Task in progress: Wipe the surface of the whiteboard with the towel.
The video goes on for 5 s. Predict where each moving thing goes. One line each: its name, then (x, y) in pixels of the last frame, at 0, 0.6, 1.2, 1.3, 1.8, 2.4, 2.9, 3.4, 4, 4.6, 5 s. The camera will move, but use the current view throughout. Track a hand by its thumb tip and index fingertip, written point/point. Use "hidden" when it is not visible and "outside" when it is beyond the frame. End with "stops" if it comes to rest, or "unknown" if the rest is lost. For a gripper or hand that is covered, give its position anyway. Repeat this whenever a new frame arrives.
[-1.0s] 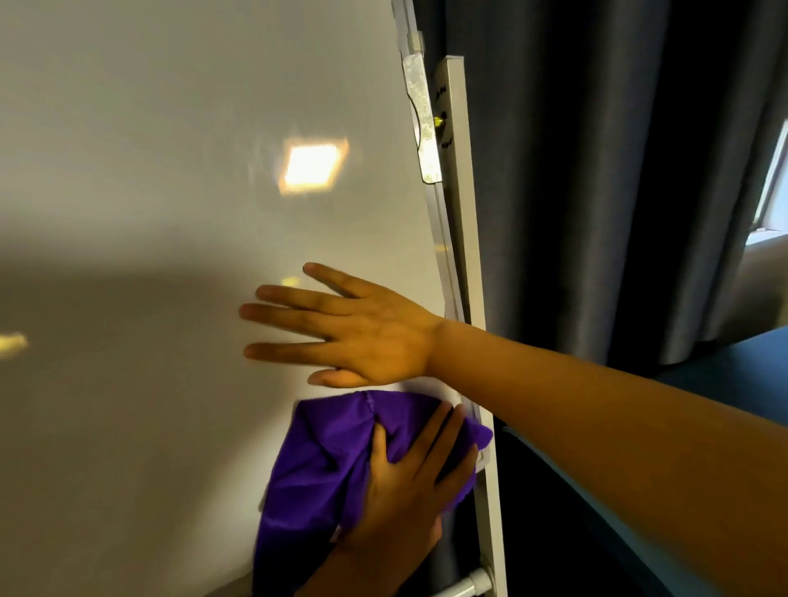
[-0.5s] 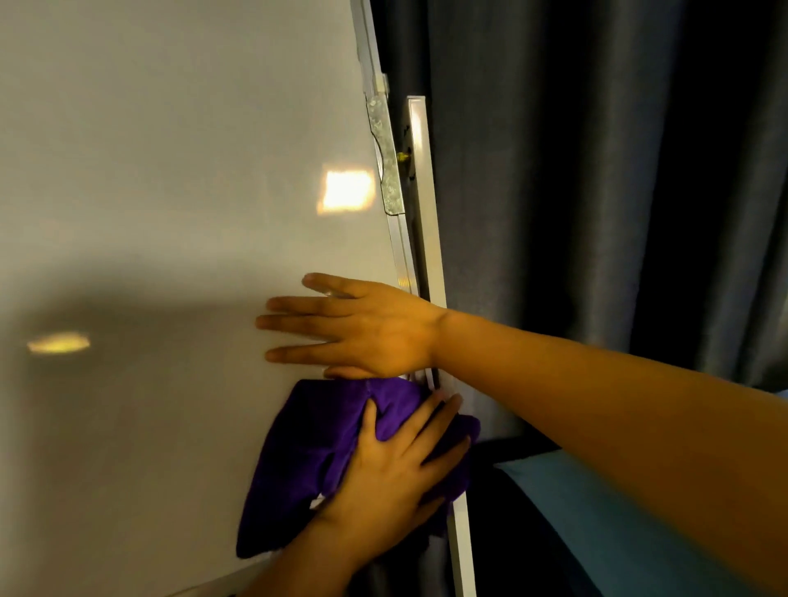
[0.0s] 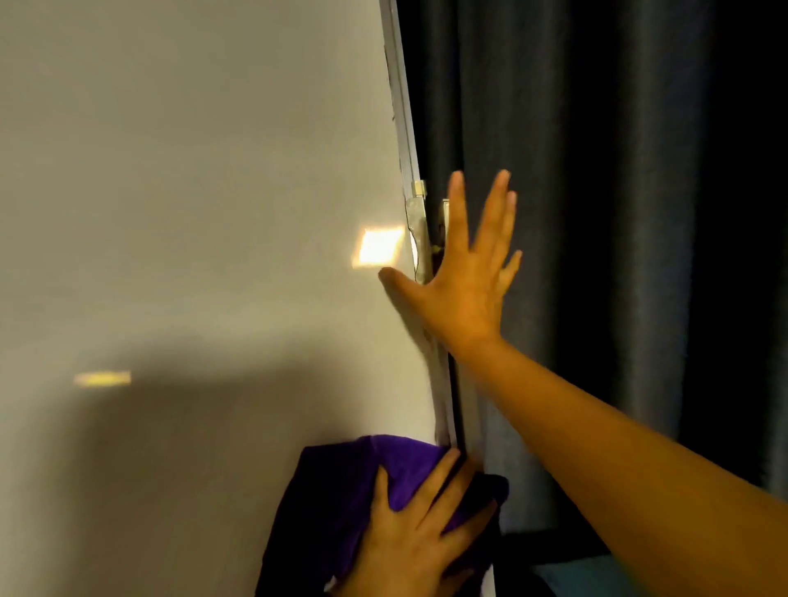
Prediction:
purple towel: (376, 523) (372, 462) (393, 355) (390, 343) (375, 315) (375, 241) (346, 219) (349, 194) (335, 114) (306, 59) outside
left hand: outside/(486, 501) (471, 475)/(455, 396) (514, 356)/(446, 251) (479, 295)/(414, 250) (435, 251)/(395, 260) (444, 182)/(399, 193) (445, 183)/(403, 149) (447, 202)/(408, 124) (426, 88)/(385, 40) (401, 14)/outside outside
right hand: (377, 260)/(457, 178) (422, 235)/(408, 246) (456, 173)/(405, 217) (425, 154)/(395, 212) (376, 138)/(376, 166) (376, 108)/(381, 21) (364, 43)/outside outside outside outside outside

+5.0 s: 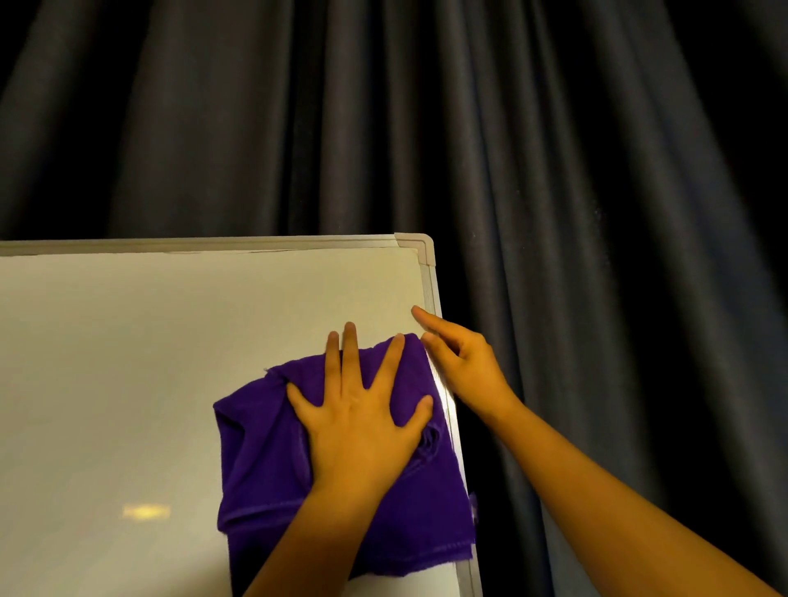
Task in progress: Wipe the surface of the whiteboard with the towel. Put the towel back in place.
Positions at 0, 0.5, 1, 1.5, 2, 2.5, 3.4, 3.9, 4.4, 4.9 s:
purple towel: (345, 465) (338, 456) (338, 464) (328, 518) outside outside hidden hidden hidden hidden
left hand: (429, 395)/(389, 330) (384, 403)/(391, 342) (335, 474)/(358, 394) (323, 499)/(339, 437) (274, 514)/(302, 484) outside unknown
right hand: (426, 331)/(417, 306) (398, 380)/(434, 311) (383, 426)/(376, 376) (372, 531)/(369, 482) (344, 503)/(347, 475) outside unknown

